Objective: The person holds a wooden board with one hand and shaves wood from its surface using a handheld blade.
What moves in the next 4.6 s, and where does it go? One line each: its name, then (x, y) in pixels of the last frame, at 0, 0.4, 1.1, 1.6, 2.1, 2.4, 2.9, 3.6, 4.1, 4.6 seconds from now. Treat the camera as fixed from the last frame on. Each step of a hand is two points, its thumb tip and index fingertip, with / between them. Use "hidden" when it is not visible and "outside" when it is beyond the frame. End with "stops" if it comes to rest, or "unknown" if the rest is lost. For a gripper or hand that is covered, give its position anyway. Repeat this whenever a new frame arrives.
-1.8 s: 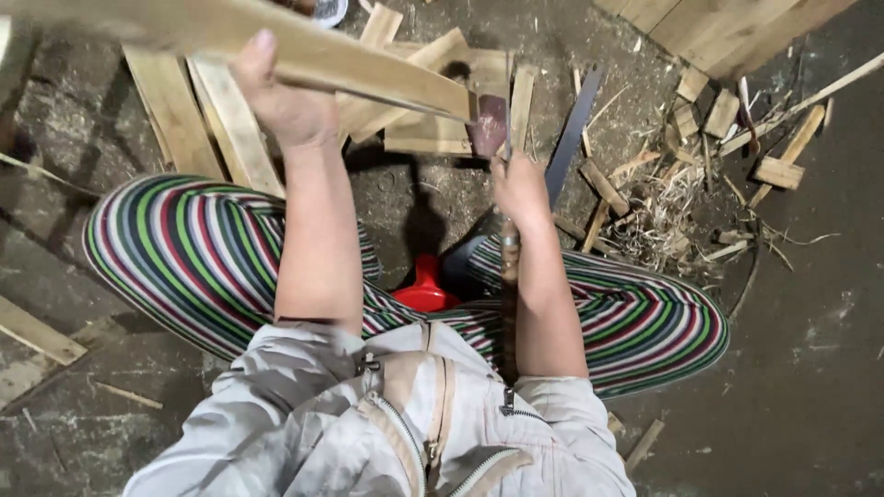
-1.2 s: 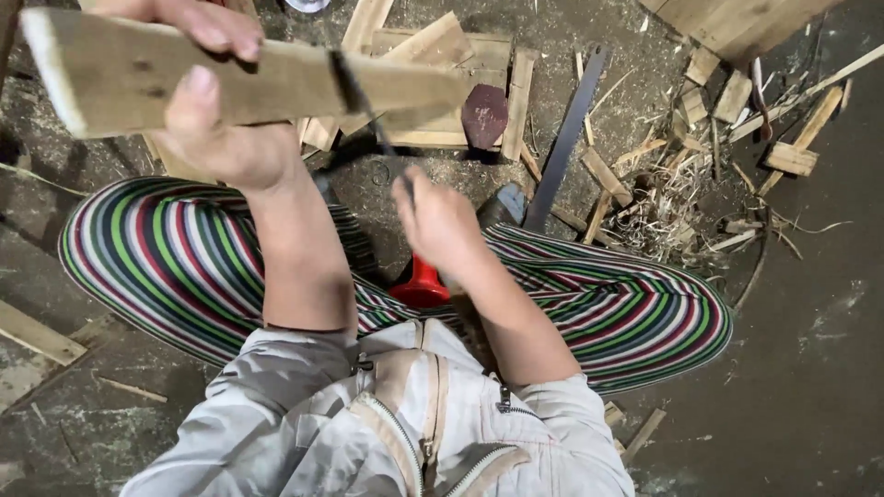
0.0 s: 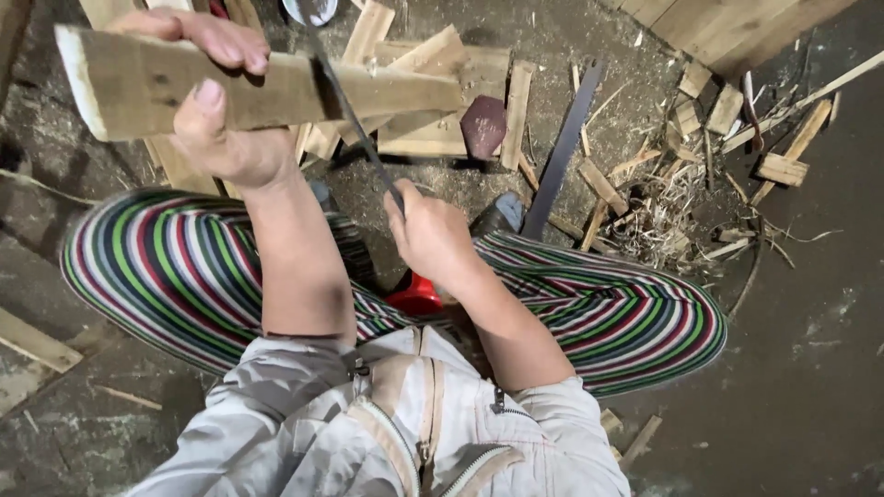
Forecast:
long pale wooden board: (274, 88) (272, 87) (274, 82) (280, 81) (281, 72) (280, 73) (278, 84) (258, 67) (249, 124) (265, 122)
machete-like blade with wooden handle: (370, 149) (371, 147) (416, 139) (402, 137) (373, 136) (420, 128) (395, 135) (390, 124) (459, 137) (429, 142)
left hand: (212, 76)/(174, 31) (201, 73)/(172, 29) (188, 61)/(159, 25) (194, 62)/(165, 29) (194, 61)/(172, 21) (195, 60)/(169, 23) (195, 56)/(171, 18) (222, 65)/(200, 16) (47, 158)/(94, 96) (46, 201)/(81, 119)
right hand: (394, 196)/(397, 184) (397, 201)/(399, 184) (420, 172)/(423, 181) (412, 181)/(413, 183) (399, 189)/(404, 181) (424, 174)/(427, 175) (415, 181)/(417, 179) (415, 181)/(420, 179) (450, 177)/(452, 176) (460, 186)/(457, 179)

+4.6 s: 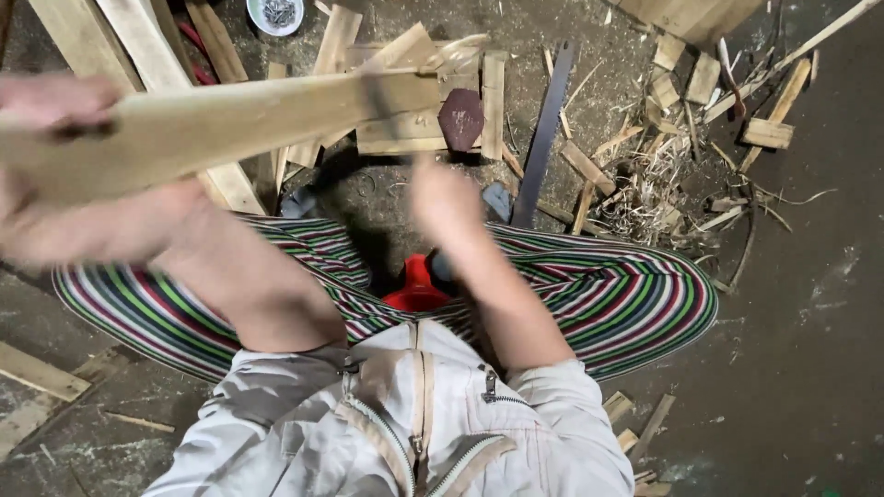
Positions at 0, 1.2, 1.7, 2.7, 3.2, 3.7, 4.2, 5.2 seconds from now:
long pale wooden board: (214, 124) (195, 76) (193, 76) (203, 93) (211, 88) (211, 108) (196, 69) (205, 88)
machete-like blade with wooden handle: (399, 138) (396, 134) (403, 132) (407, 125) (371, 131) (403, 136) (377, 136) (339, 145)
left hand: outside/(23, 134) (76, 77)/(118, 49) (68, 69)/(117, 38) (16, 110)/(21, 69) (16, 112)/(19, 65) outside (88, 55)/(137, 20) (20, 116)/(85, 48)
right hand: (435, 179)/(431, 173) (403, 170)/(408, 171) (411, 174)/(414, 166) (417, 173)/(422, 168) (403, 184)/(407, 178) (428, 181)/(431, 172) (402, 192)/(407, 180) (383, 202)/(387, 190)

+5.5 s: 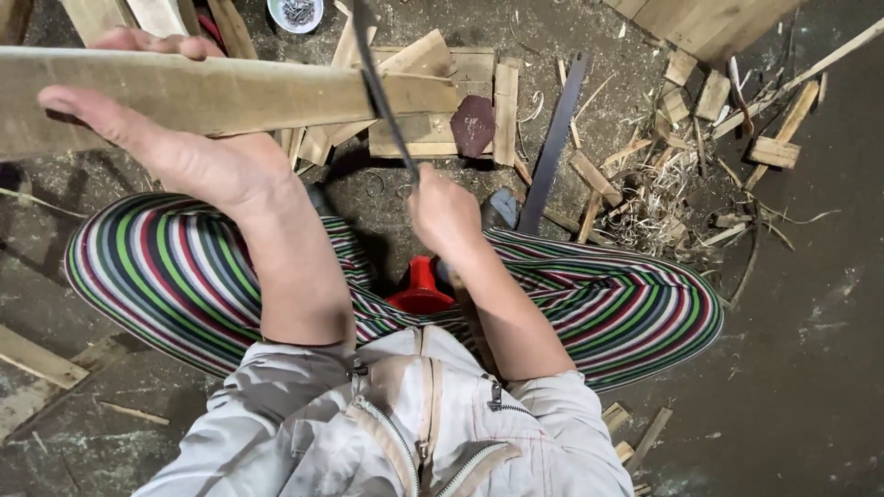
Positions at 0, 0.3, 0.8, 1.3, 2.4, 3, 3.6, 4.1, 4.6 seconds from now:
long pale wooden board: (235, 95) (246, 97) (246, 109) (243, 99) (224, 116) (239, 121) (226, 134) (229, 80) (230, 67)
machete-like blade with wooden handle: (396, 135) (384, 137) (395, 137) (357, 147) (383, 137) (393, 139) (437, 143) (377, 144) (390, 145)
left hand: (67, 109)/(128, 44) (73, 106)/(136, 42) (63, 134)/(124, 59) (83, 124)/(137, 55) (52, 140)/(105, 70) (39, 173)/(28, 90) (7, 185)/(9, 102) (74, 115)/(144, 26) (94, 84)/(151, 30)
right hand: (413, 192)/(417, 183) (403, 198)/(410, 182) (412, 195)/(420, 179) (396, 209)/(401, 191) (411, 198)/(417, 183) (428, 189)/(431, 181) (452, 188)/(452, 175) (400, 203)/(408, 188) (411, 192)/(414, 186)

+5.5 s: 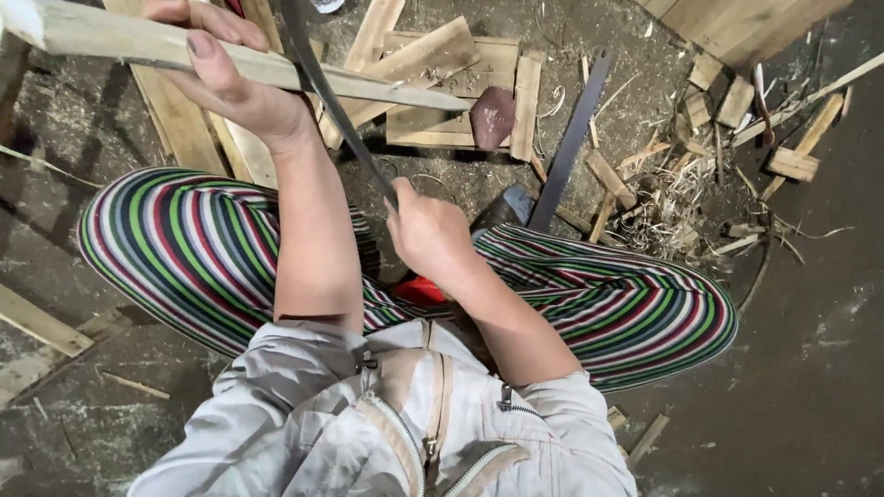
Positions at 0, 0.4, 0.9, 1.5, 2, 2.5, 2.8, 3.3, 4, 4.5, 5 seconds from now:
long pale wooden board: (256, 66) (263, 75) (262, 67) (265, 68) (270, 70) (270, 71) (268, 62) (269, 68) (272, 72) (269, 74) (264, 83)
machete-like blade with wooden handle: (355, 144) (373, 144) (362, 139) (403, 139) (408, 139) (420, 140) (372, 141) (362, 142) (432, 141) (441, 140) (470, 136)
left hand: (201, 37)/(190, 17) (206, 42)/(196, 22) (207, 46)/(204, 25) (210, 48)/(233, 39) (211, 57)/(240, 33) (207, 59)/(220, 13) (194, 37)/(225, 31) (166, 37)/(187, 16) (168, 41)/(186, 23) (174, 30)/(176, 14) (74, 74)/(117, 47)
right hand: (396, 202)/(399, 195) (403, 201)/(405, 193) (402, 203)/(404, 188) (417, 182)/(418, 186) (418, 184)/(416, 188) (428, 173)/(430, 183) (403, 201)/(402, 198) (400, 197)/(403, 196) (439, 181)/(439, 170) (440, 171)/(442, 178) (467, 168)/(473, 165)

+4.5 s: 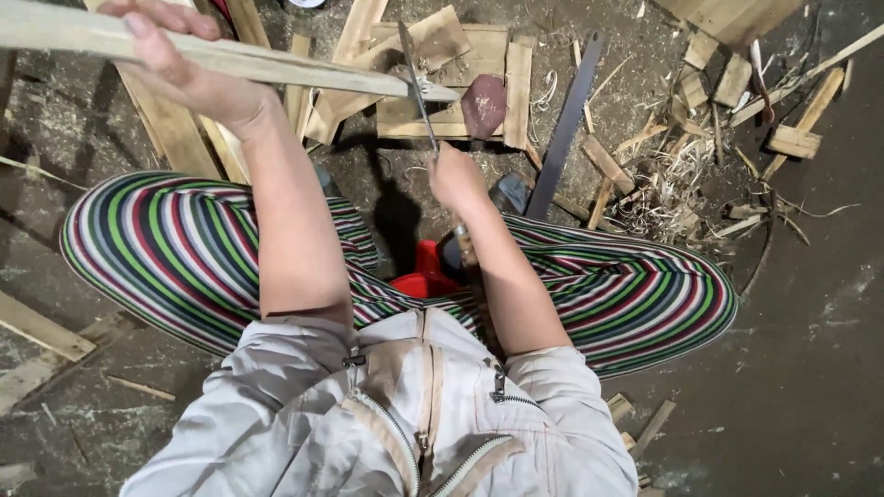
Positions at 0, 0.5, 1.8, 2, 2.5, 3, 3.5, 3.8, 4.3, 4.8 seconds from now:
long pale wooden board: (242, 61) (235, 69) (240, 60) (246, 60) (245, 62) (248, 64) (264, 23) (347, 5) outside outside
machete-like blade with wooden handle: (428, 127) (456, 121) (348, 139) (420, 129) (391, 131) (373, 135) (452, 133) (755, 190) (668, 179) (627, 174)
left hand: (138, 17)/(140, 1) (32, 63)/(79, 36) (150, 14)/(155, 1) (146, 12)/(178, 28) (181, 59)/(186, 34) (204, 77)/outside (286, 18)/outside (430, 63)/(428, 12) (451, 31)/outside outside
right hand: (428, 159)/(431, 166) (454, 153)/(461, 151) (379, 192)/(378, 181) (426, 162)/(429, 173) (408, 173)/(408, 177) (388, 180)/(388, 170) (444, 154)/(450, 159) (614, 269)/(611, 263) (698, 273)/(699, 259) (629, 185)/(606, 192)

